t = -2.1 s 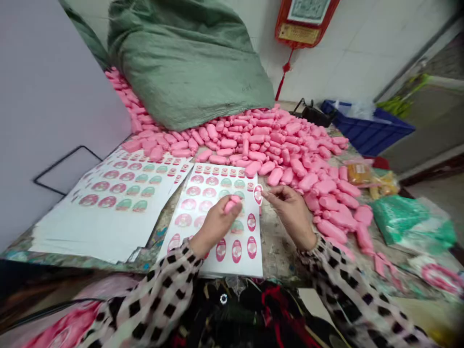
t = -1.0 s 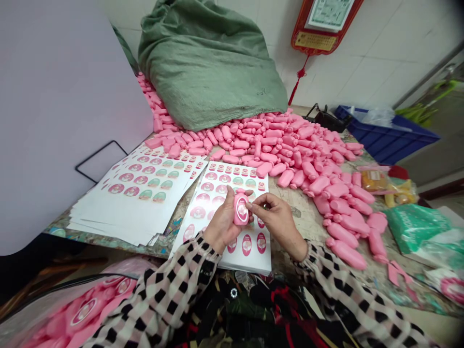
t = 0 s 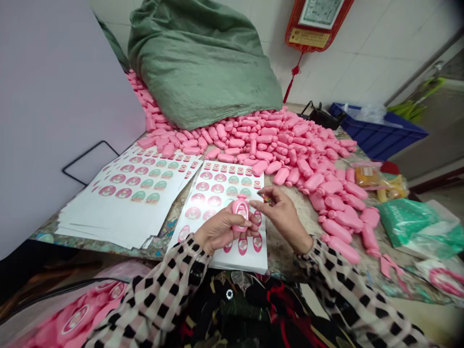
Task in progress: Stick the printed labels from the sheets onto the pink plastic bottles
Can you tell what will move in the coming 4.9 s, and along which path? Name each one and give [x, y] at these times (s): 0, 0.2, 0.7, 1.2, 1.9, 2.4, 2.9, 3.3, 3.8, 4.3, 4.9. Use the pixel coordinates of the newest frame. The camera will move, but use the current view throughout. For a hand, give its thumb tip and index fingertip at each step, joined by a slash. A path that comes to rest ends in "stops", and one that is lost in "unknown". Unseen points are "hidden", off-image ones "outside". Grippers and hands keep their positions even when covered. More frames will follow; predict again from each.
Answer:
pink plastic bottle: [240, 214] [245, 231] hidden hidden hidden hidden hidden hidden hidden hidden hidden
pink plastic bottle: [281, 176] [281, 176] [278, 179] [271, 185] [241, 234] [253, 238] [253, 238] [253, 238] [254, 239] [254, 239] [227, 217]
oval pink label: [241, 213] [245, 229] hidden hidden hidden hidden hidden hidden hidden hidden hidden
oval pink label: [257, 217] [257, 217] [257, 217] [257, 217] [257, 217] [257, 217] [257, 217] [257, 217] [257, 217] [257, 217] [246, 212]
small metal picking tool: [265, 199] [253, 208] [281, 172] [277, 186] [269, 211] [266, 214] [266, 214] [266, 215] [267, 215] [268, 219] [259, 218]
left hand: [253, 226]/[253, 215] [262, 233]/[258, 223] unknown
right hand: [252, 202]/[258, 195] [242, 210]/[248, 207] [276, 175]/[282, 171] [269, 175]/[274, 168] [272, 212]/[268, 212] [269, 214]/[267, 214] [268, 215]/[268, 216] [267, 216]/[266, 218] [264, 216]/[267, 220] [264, 216]/[265, 221] [254, 211]/[259, 214]

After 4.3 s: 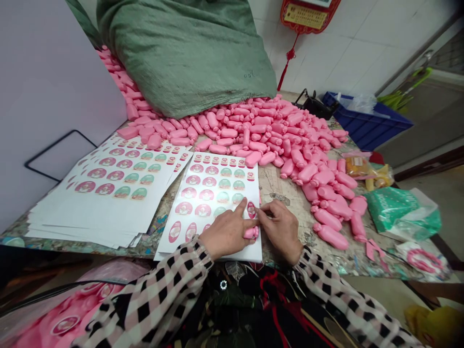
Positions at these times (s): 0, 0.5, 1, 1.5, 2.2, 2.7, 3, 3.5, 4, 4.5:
pink plastic bottle: [249, 233] [221, 211] [224, 213] [225, 213] [229, 233] hidden hidden hidden hidden hidden
pink plastic bottle: [253, 158] [253, 158] [253, 158] [253, 158] [253, 158] [252, 159] [254, 161] [210, 256] [243, 245] [244, 245]
oval pink label: [252, 210] [240, 205] [225, 214] [226, 213] [230, 230] hidden hidden hidden hidden hidden
small metal picking tool: [262, 212] [254, 211] [243, 210] [244, 209] [236, 210] [236, 221] [235, 228] [234, 240] [260, 225] [261, 229]
left hand: [255, 240]/[260, 225] [212, 189]/[233, 196] [206, 190]/[232, 194] [221, 192]/[234, 195] [245, 236]/[236, 223] unknown
right hand: [259, 209]/[260, 214] [249, 204]/[254, 207] [233, 209]/[238, 213] [233, 209]/[239, 213] [230, 217]/[235, 212] [255, 165]/[251, 161] [253, 166]/[250, 162] [239, 243]/[221, 226] [264, 227]/[261, 227] [265, 229]/[262, 231]

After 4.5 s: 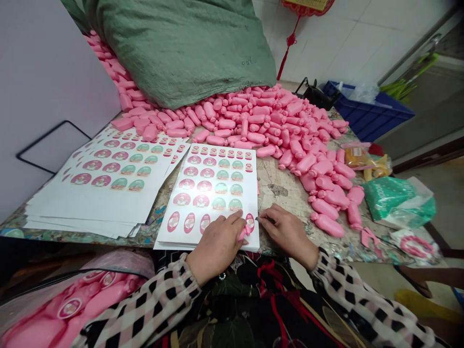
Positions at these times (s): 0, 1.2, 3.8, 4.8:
pink plastic bottle: [241, 233] [246, 245] hidden hidden
pink plastic bottle: [265, 151] [265, 151] hidden [219, 235]
oval pink label: [249, 223] [261, 212] hidden hidden
small metal picking tool: [259, 218] hidden hidden [244, 220]
left hand: [243, 240]/[247, 226] [244, 245]/[262, 232] [60, 293]/[65, 272] [223, 237]/[229, 227]
right hand: [262, 219]/[260, 221] [268, 212]/[271, 215] unknown

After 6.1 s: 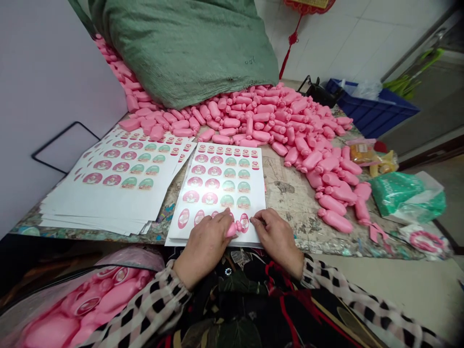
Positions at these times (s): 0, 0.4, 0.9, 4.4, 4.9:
right hand: [254, 219]/[255, 224] [250, 220]/[254, 225] [258, 219]/[259, 224] [286, 162]/[287, 157] [285, 161]/[285, 156]

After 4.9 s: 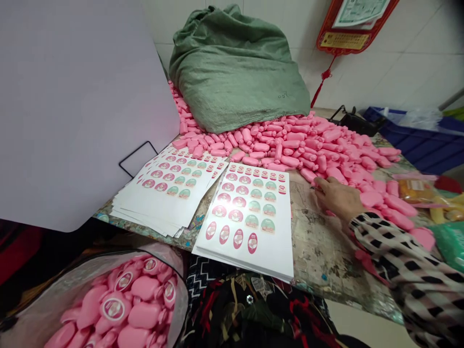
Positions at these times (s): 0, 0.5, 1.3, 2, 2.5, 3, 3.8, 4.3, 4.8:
pink plastic bottle: [320, 181] [282, 205] [189, 272] [241, 249] [242, 249] [246, 264] [252, 276] [237, 236] [242, 236]
oval pink label: [252, 243] [252, 243] [252, 243] [252, 243] [252, 243] [253, 240] [253, 242] [247, 235] [244, 237]
right hand: [315, 188]/[316, 183] [294, 199]/[289, 195] [270, 239]/[264, 238] [265, 237]/[265, 239] [265, 242]/[265, 245] [262, 241]/[264, 245] [262, 238]/[264, 245] [257, 231]/[264, 235] [252, 235]/[258, 237]

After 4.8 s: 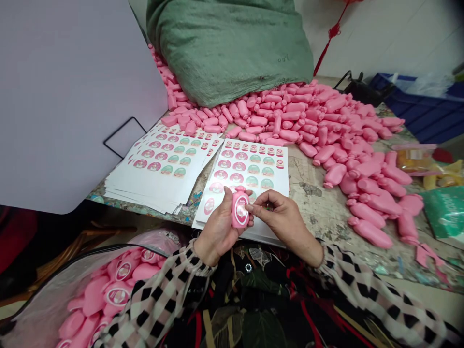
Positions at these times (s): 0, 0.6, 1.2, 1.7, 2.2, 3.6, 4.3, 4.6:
pink plastic bottle: [334, 175] [334, 175] [330, 171] [328, 167] [225, 243] [224, 223] [234, 239] [235, 238]
small metal picking tool: hidden [270, 198] [312, 178] [292, 194] [256, 222] [245, 209] hidden hidden
left hand: [227, 186]/[250, 193] [251, 219]/[251, 208] unknown
right hand: [249, 206]/[255, 209] [257, 202]/[262, 198] [318, 179]/[316, 177] [324, 179]/[333, 173] [254, 231]/[243, 217] [247, 207]/[247, 210] [242, 208]/[247, 211] [243, 200]/[248, 205]

